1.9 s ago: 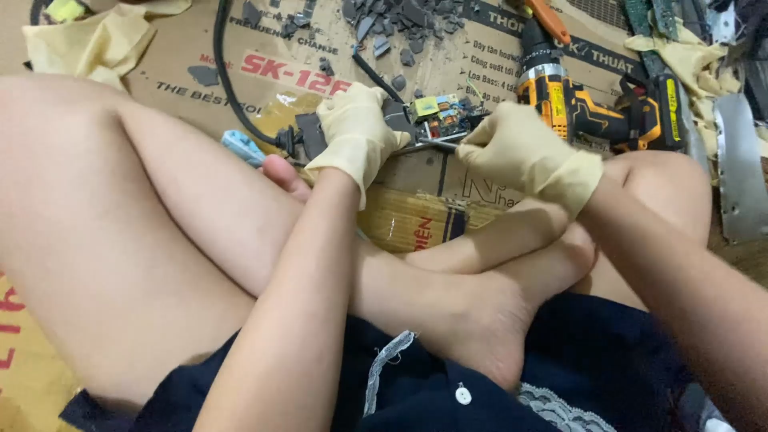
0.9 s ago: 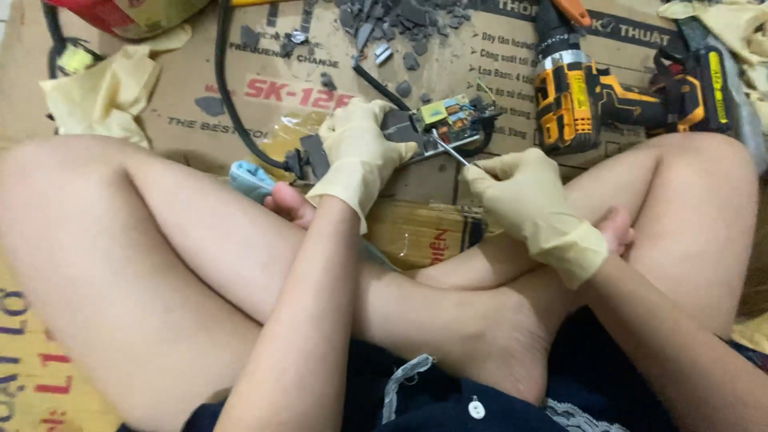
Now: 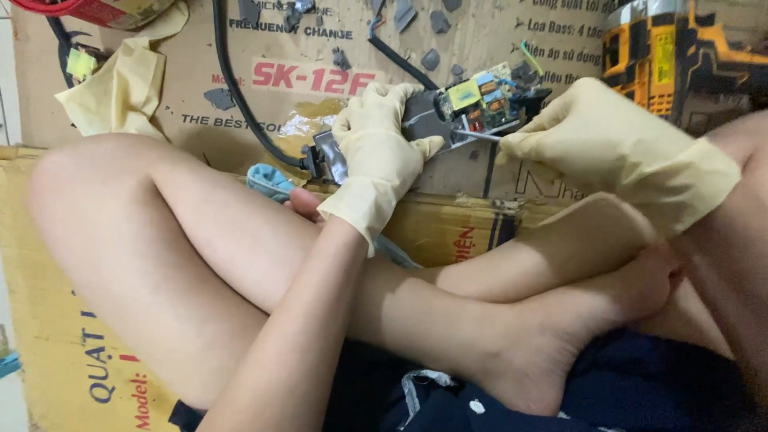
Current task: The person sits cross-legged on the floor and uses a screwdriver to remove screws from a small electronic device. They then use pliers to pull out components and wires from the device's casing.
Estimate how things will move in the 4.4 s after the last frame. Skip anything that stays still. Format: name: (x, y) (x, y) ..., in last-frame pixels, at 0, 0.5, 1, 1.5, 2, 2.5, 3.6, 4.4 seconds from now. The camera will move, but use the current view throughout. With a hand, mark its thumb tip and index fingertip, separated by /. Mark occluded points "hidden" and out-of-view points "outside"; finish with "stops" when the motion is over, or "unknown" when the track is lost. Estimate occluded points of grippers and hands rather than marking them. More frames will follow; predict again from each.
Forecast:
screwdriver with amber handle: (496, 139) (478, 137) (475, 155) (473, 166) (465, 164) (457, 161) hidden (465, 159)
right hand: (511, 153)/(514, 166) (492, 142)/(491, 154) (476, 163)/(468, 171) (472, 172)/(467, 185) (462, 182)/(478, 172) (455, 186)/(473, 168) (491, 159)/(507, 171) (458, 167)/(473, 182)

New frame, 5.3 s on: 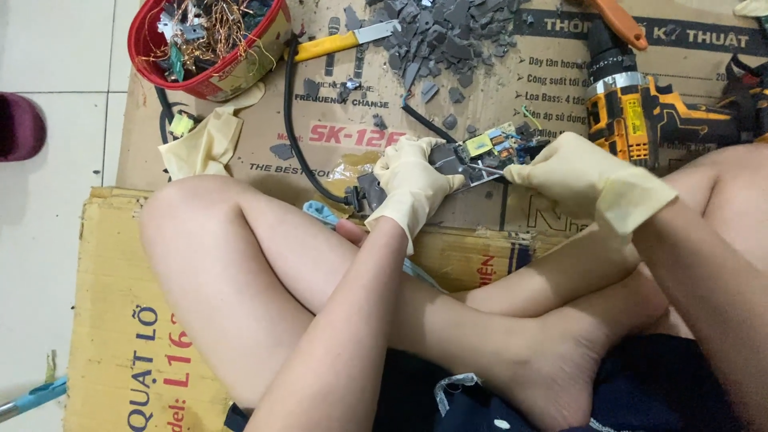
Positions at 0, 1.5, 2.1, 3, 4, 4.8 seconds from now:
screwdriver with amber handle: (502, 173) (502, 190) (500, 191) (503, 186) (506, 178) hidden
right hand: (517, 176)/(521, 194) (505, 205)/(524, 207) (512, 204)/(515, 225) (521, 196)/(533, 214) (516, 178)/(536, 218) (466, 168)/(488, 189)

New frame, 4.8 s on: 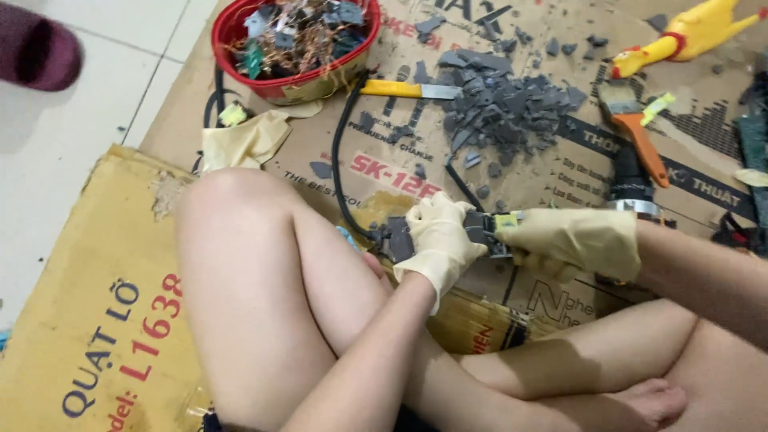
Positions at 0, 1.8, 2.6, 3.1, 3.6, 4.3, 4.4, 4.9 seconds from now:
screwdriver with amber handle: hidden (513, 233) (472, 245) (484, 262) (596, 255) (579, 264) (580, 262) (544, 255)
left hand: (484, 254)/(470, 211) (455, 192)/(450, 206) (448, 193)/(442, 206) (459, 186)/(448, 202) (514, 261)/(503, 209) (508, 257)/(500, 214) (508, 258)/(500, 216) (515, 254)/(503, 210)
right hand: (495, 234)/(514, 258) (525, 232)/(548, 262) (465, 247)/(456, 271) (473, 269)/(449, 285) (590, 262)/(560, 285) (579, 267)/(550, 293) (577, 267)/(548, 293) (549, 265)/(537, 281)

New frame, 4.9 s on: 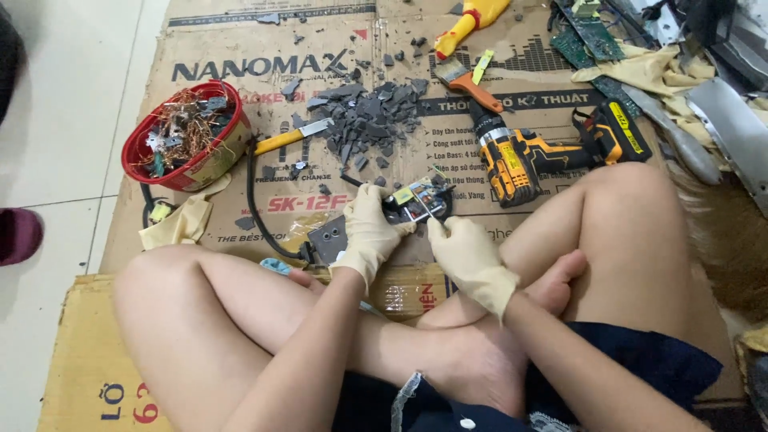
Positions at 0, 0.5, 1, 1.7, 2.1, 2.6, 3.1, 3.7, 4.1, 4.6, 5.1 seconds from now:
screwdriver with amber handle: (430, 215) (460, 192) (454, 185) (454, 183) (456, 185) (458, 185) (452, 188) (452, 192) (449, 195) stops
left hand: (417, 228)/(390, 196) (400, 201)/(388, 203) (400, 174)/(384, 194) (394, 168)/(384, 193) (401, 190)/(386, 197) (395, 197)/(390, 194) (391, 197)/(390, 197) (409, 213)/(396, 208) (403, 207)/(395, 208) (408, 212)/(397, 206) (412, 213)/(394, 205)
right hand: (433, 219)/(440, 241) (460, 198)/(470, 213) (456, 196)/(466, 210) (457, 193)/(463, 204) (461, 198)/(466, 209) (460, 196)/(463, 210) (456, 197)/(458, 212) (453, 202)/(457, 215) (449, 204)/(453, 218) (448, 201)/(451, 213) (447, 203)/(451, 212)

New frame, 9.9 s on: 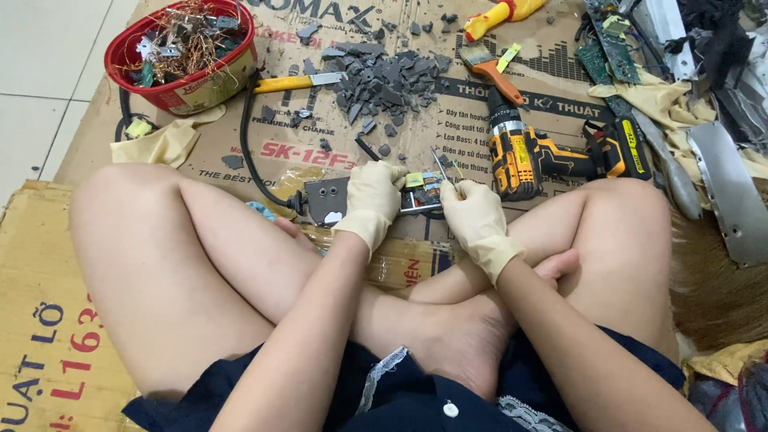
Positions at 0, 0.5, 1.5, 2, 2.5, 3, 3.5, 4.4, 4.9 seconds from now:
screwdriver with amber handle: (446, 178) (446, 179) (446, 178) (449, 177) (447, 176) (447, 175) (446, 176) (459, 155) (466, 145)
opened electronic device with circuit board: (376, 198) (376, 200) (375, 198) (376, 200) (375, 201) (377, 200) (374, 200) (406, 207) (406, 198)
left hand: (404, 180)/(407, 176) (407, 182)/(399, 180) (408, 187)/(403, 176) (403, 187)/(410, 176) (411, 192)/(400, 180) (408, 186)/(401, 179) (410, 183)/(407, 179) (381, 157)/(366, 142) (382, 157)/(373, 152)
right hand: (447, 187)/(446, 201) (449, 188)/(448, 203) (447, 187)/(447, 200) (451, 186)/(450, 198) (452, 185)/(450, 198) (452, 184)/(450, 197) (452, 186)/(450, 198) (426, 88)/(444, 92) (378, 64)/(387, 61)

